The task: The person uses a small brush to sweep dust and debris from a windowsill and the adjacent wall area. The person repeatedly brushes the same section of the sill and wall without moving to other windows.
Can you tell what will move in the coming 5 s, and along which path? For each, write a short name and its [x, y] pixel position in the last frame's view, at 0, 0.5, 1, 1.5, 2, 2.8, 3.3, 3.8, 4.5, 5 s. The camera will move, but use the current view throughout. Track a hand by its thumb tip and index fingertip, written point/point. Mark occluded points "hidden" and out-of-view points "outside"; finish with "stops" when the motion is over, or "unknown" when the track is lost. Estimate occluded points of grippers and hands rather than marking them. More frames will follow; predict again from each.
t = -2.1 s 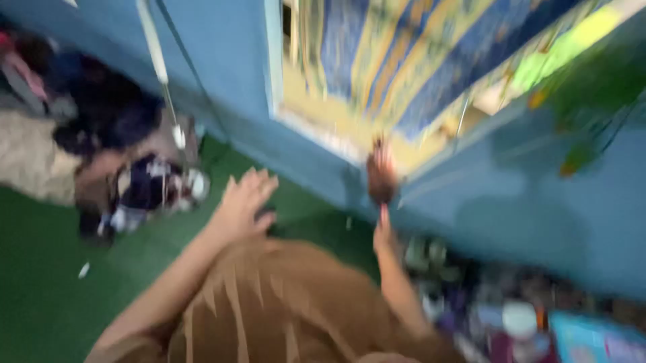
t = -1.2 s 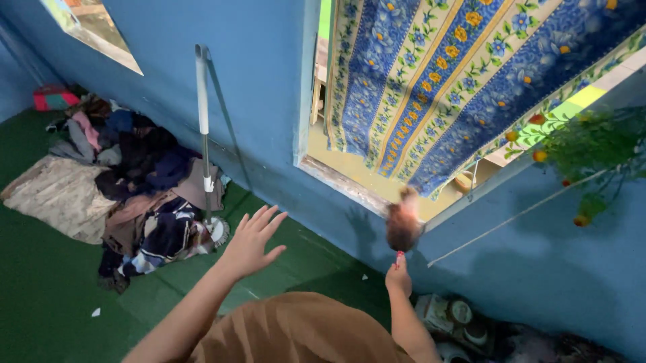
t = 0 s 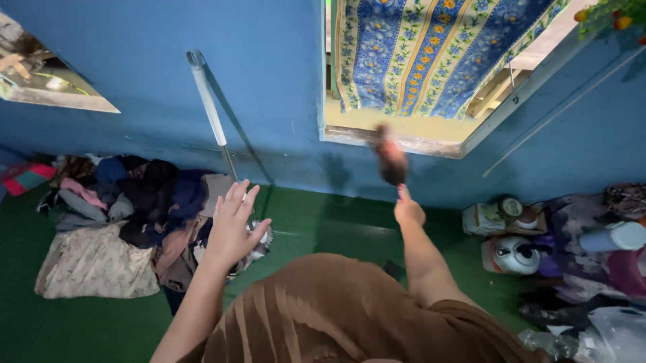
brown feather duster with red handle: [393, 163] [349, 162] [445, 162] [348, 162] [385, 157] [348, 156] [442, 175] [379, 159] [362, 164] [421, 156]
left hand: [268, 222]/[258, 186] [270, 221]/[255, 189] [273, 219]/[252, 188] [278, 219]/[267, 186] [275, 216]/[263, 185] [259, 230]/[242, 199] [277, 218]/[271, 184] [298, 213]/[292, 181] [302, 218]/[303, 184] [284, 218]/[274, 187]
right hand: [401, 199]/[402, 185] [368, 198]/[366, 183] [434, 194]/[442, 179] [366, 200]/[365, 187] [380, 199]/[386, 183] [362, 192]/[360, 175] [428, 211]/[437, 198] [397, 200]/[395, 183] [376, 206]/[375, 189] [406, 191]/[413, 179]

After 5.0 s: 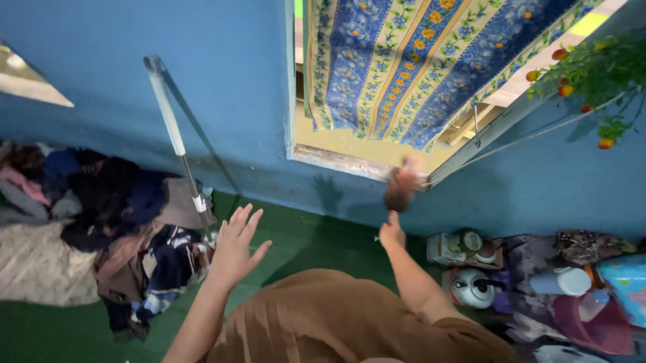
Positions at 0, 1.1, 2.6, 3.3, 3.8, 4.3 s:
brown feather duster with red handle: [401, 191] [325, 178] [347, 197] [375, 201] [400, 206] [403, 200]
left hand: [268, 244]/[261, 211] [270, 241]/[266, 209] [294, 243]/[295, 212] [296, 240]/[295, 209] [289, 244]/[284, 212] [302, 263]/[304, 233]
right hand: [386, 223]/[393, 212] [329, 206]/[331, 199] [364, 239]/[363, 223] [378, 247]/[380, 229] [389, 245]/[395, 231] [401, 236]/[405, 223]

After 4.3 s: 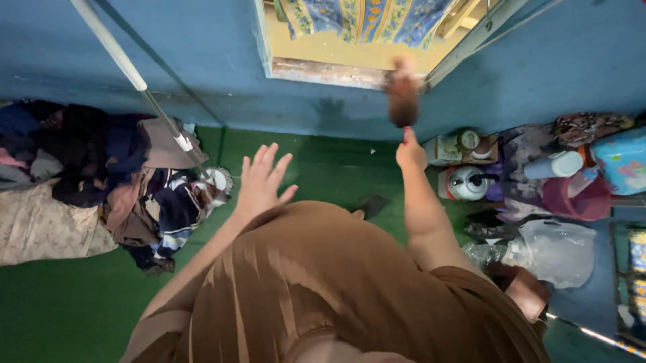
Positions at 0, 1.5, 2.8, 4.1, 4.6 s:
brown feather duster with red handle: [404, 101] [392, 99] [414, 101] [331, 96] [399, 104]
left hand: [294, 186]/[290, 154] [309, 189]/[305, 156] [309, 186]/[304, 156] [305, 186]/[301, 157] [301, 189]/[301, 157]
right hand: [402, 143]/[407, 127] [393, 148]/[400, 134] [407, 148]/[413, 133] [355, 141]/[355, 126] [375, 148]/[388, 133]

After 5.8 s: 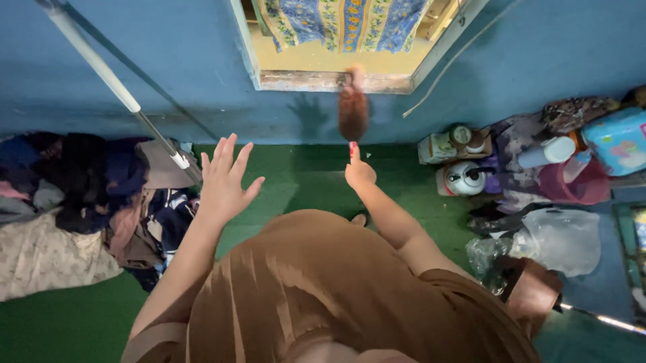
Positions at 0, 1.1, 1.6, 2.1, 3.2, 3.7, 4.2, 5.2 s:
brown feather duster with red handle: [352, 113] [345, 97] [351, 104] [401, 111] outside [222, 40] [235, 45] [332, 90]
left hand: [262, 179]/[251, 144] [251, 184]/[237, 150] [260, 184]/[243, 154] [260, 182]/[247, 148] [233, 189]/[212, 156] [226, 184]/[204, 151] [223, 189]/[197, 157] [233, 181]/[208, 149]
right hand: [349, 164]/[357, 145] [360, 138]/[362, 129] [352, 152]/[358, 139] [393, 155]/[404, 144] [227, 35]/[237, 14] [238, 65]/[236, 84] [258, 99]/[257, 105] [354, 127]/[357, 120]

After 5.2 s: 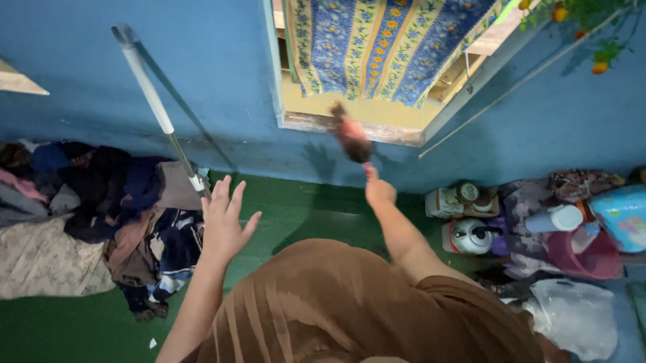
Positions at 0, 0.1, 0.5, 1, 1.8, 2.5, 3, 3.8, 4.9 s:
brown feather duster with red handle: [354, 140] [394, 145] [337, 145] [438, 142] outside [620, 16] hidden hidden [387, 8]
left hand: [259, 213]/[243, 182] [259, 214]/[243, 183] [284, 210]/[275, 178] [292, 214]/[286, 180] [298, 208]/[291, 175] [287, 207]/[280, 172] [276, 204]/[263, 171] [273, 201]/[257, 169] [278, 207]/[266, 175]
right hand: [372, 175]/[375, 169] [400, 178]/[402, 174] [352, 186]/[355, 174] [453, 179]/[454, 182] [592, 131]/[632, 116] [554, 92]/[587, 80] outside outside [395, 92]/[404, 92]

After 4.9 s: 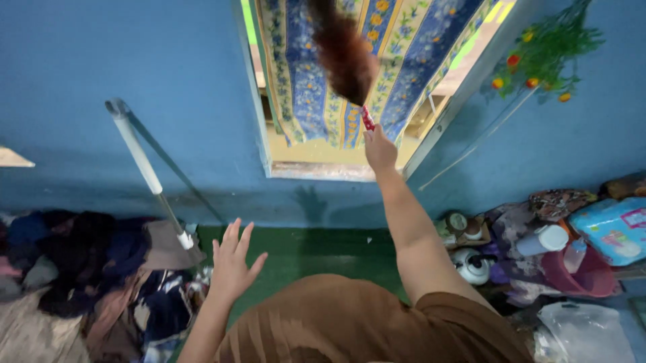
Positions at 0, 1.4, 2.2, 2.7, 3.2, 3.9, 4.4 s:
brown feather duster with red handle: [348, 66] [316, 199] [317, 179] [390, 185] [335, 190] [335, 196] [334, 203]
left hand: [265, 255]/[251, 225] [307, 270]/[301, 239] [304, 272]/[301, 242] [309, 268]/[305, 237] [307, 268]/[305, 238] [307, 268]/[303, 237] [286, 271]/[280, 238]
right hand: [365, 134]/[374, 134] [351, 224]/[355, 212] [343, 227]/[343, 209] [387, 228]/[391, 210] [354, 233]/[352, 214] [363, 231]/[357, 218] [344, 239]/[344, 224]

